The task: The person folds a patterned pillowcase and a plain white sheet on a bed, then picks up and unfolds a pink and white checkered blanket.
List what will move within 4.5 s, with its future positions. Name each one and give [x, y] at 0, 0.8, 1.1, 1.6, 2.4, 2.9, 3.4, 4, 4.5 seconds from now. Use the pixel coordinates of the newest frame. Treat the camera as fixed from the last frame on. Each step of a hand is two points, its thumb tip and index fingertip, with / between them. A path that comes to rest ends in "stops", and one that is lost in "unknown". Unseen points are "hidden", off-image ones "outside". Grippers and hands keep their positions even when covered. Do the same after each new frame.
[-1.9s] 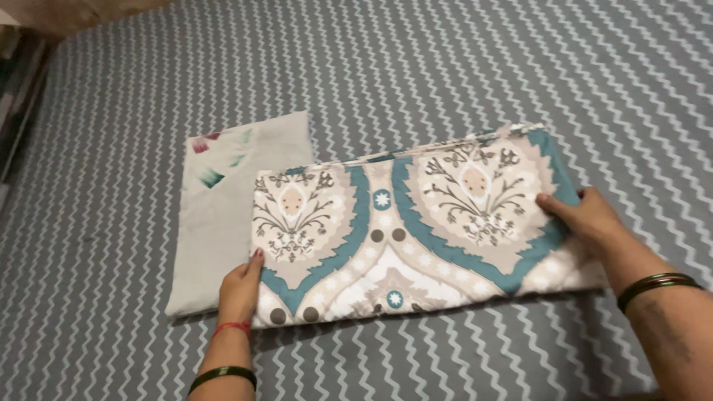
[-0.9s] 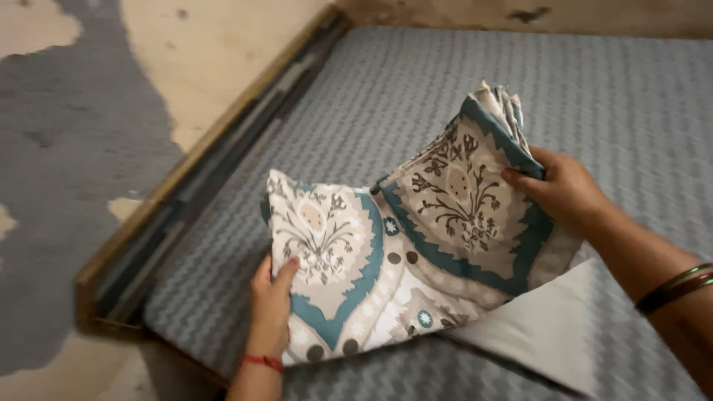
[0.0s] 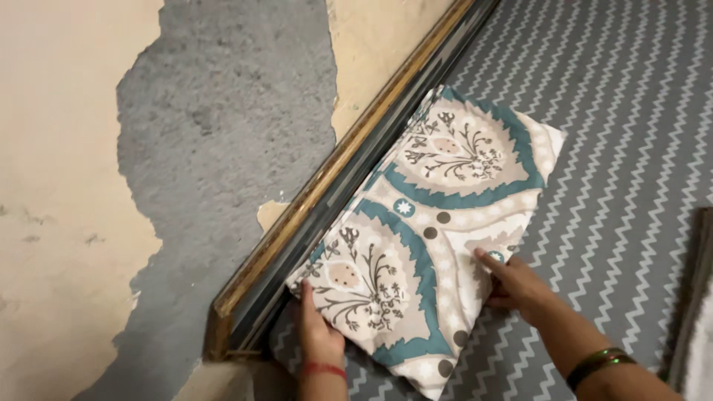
teal and beige patterned pillowcase: [423, 236] [421, 223] [435, 199] [411, 145] [426, 167] [426, 167] [418, 203] [427, 206] [420, 221]
left hand: [307, 287]/[314, 278] [276, 288]/[255, 288] [403, 258]/[388, 220] [416, 134]/[405, 107] [414, 134]/[391, 110] [376, 236]/[361, 203] [468, 295]/[449, 249] [447, 286]/[452, 259] [423, 294]/[403, 263]
right hand: [484, 255]/[491, 270] [486, 273]/[492, 282] [509, 233]/[513, 203] [477, 142]/[489, 112] [460, 141]/[473, 114] [447, 220]/[455, 181] [521, 176]/[535, 174] [521, 173]/[529, 163] [515, 185]/[529, 176]

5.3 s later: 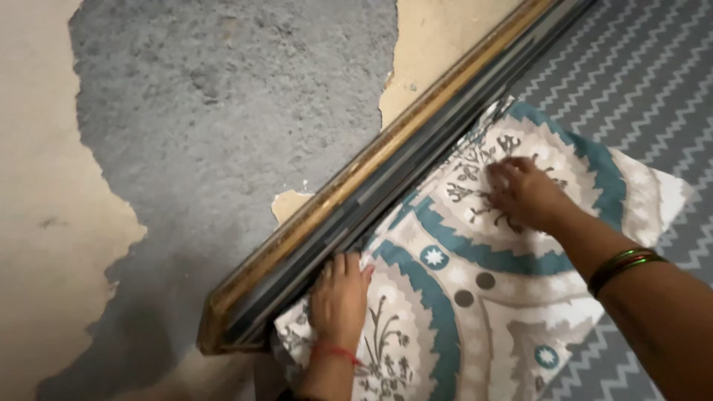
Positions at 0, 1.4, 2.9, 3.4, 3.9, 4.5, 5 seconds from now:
teal and beige patterned pillowcase: [468, 281] [648, 154] stops
folded white sheet: outside outside outside [566, 257] [519, 266] [512, 278] [509, 275]
left hand: [373, 271]/[355, 264] [632, 395]/[619, 384] outside [430, 237]/[409, 229] [385, 258]/[375, 250] [438, 326]/[381, 321] [430, 339]/[373, 317]
right hand: [492, 197]/[492, 165] outside outside [682, 321]/[631, 296] [568, 338]/[558, 325] [655, 222]/[643, 237] [674, 246]/[693, 239]

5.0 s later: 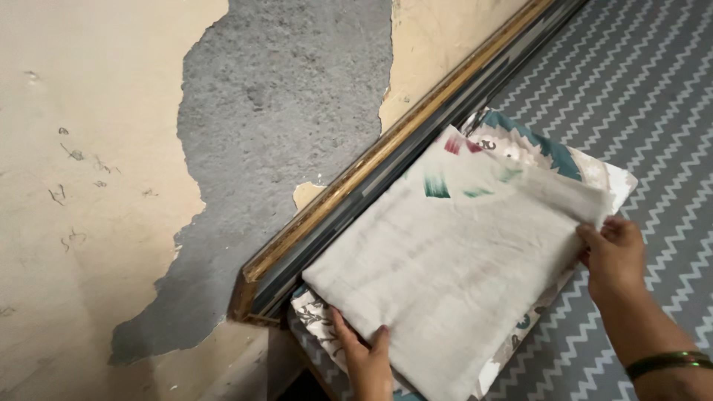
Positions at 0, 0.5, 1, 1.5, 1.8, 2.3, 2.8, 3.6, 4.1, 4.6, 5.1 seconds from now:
folded white sheet: [451, 262] [428, 253] [437, 254] [437, 254] [414, 224] [425, 233] [425, 242] [435, 273] stops
left hand: [385, 325]/[334, 311] [396, 284]/[376, 245] [458, 186]/[446, 144] [459, 186]/[445, 145] [486, 274]/[469, 218] [489, 296]/[491, 260] [449, 282]/[430, 241] [428, 339]/[403, 280] [415, 372]/[398, 332] outside outside
right hand: [581, 227]/[597, 221] [506, 226]/[521, 192] [496, 207]/[518, 178] [493, 208]/[514, 182] [533, 185]/[555, 168] [563, 181]/[577, 174] [539, 198]/[561, 170] [440, 303]/[455, 255] [438, 400]/[441, 346] outside/[432, 359] outside

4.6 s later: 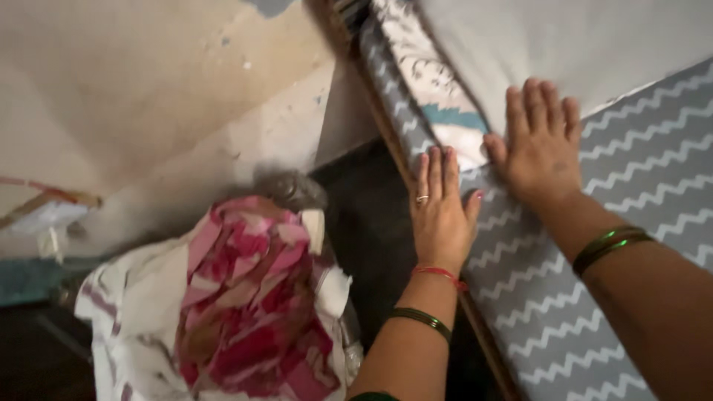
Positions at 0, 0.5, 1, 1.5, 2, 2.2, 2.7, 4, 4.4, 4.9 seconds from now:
pink checkered blanket: [256, 301] [256, 301] [223, 286] [217, 288] outside outside outside hidden hidden hidden
left hand: [480, 193]/[451, 151] [396, 243]/[395, 232] [301, 292]/[291, 276] [278, 283]/[271, 276] [280, 134]/[272, 118] [161, 124]/[100, 68] outside unknown
right hand: [489, 138]/[516, 89] [379, 204]/[376, 192] [393, 193]/[399, 192] [403, 208]/[407, 200] [330, 245]/[305, 211] [339, 115]/[309, 82] unknown

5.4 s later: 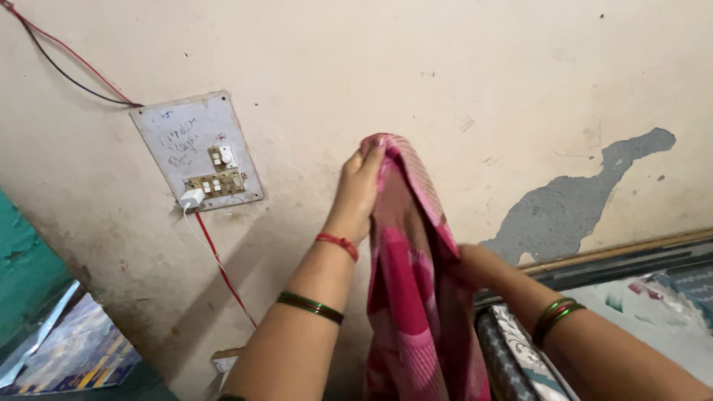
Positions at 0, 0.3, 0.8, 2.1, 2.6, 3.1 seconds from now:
pink checkered blanket: [421, 290] [410, 286] [416, 282] [544, 288] outside outside
left hand: [388, 150]/[395, 144] [295, 201]/[301, 199] [329, 182]/[333, 179] [517, 83]/[511, 71] unknown
right hand: [448, 270]/[447, 264] [490, 176]/[474, 182] [461, 159]/[452, 177] [642, 163]/[606, 176] outside unknown

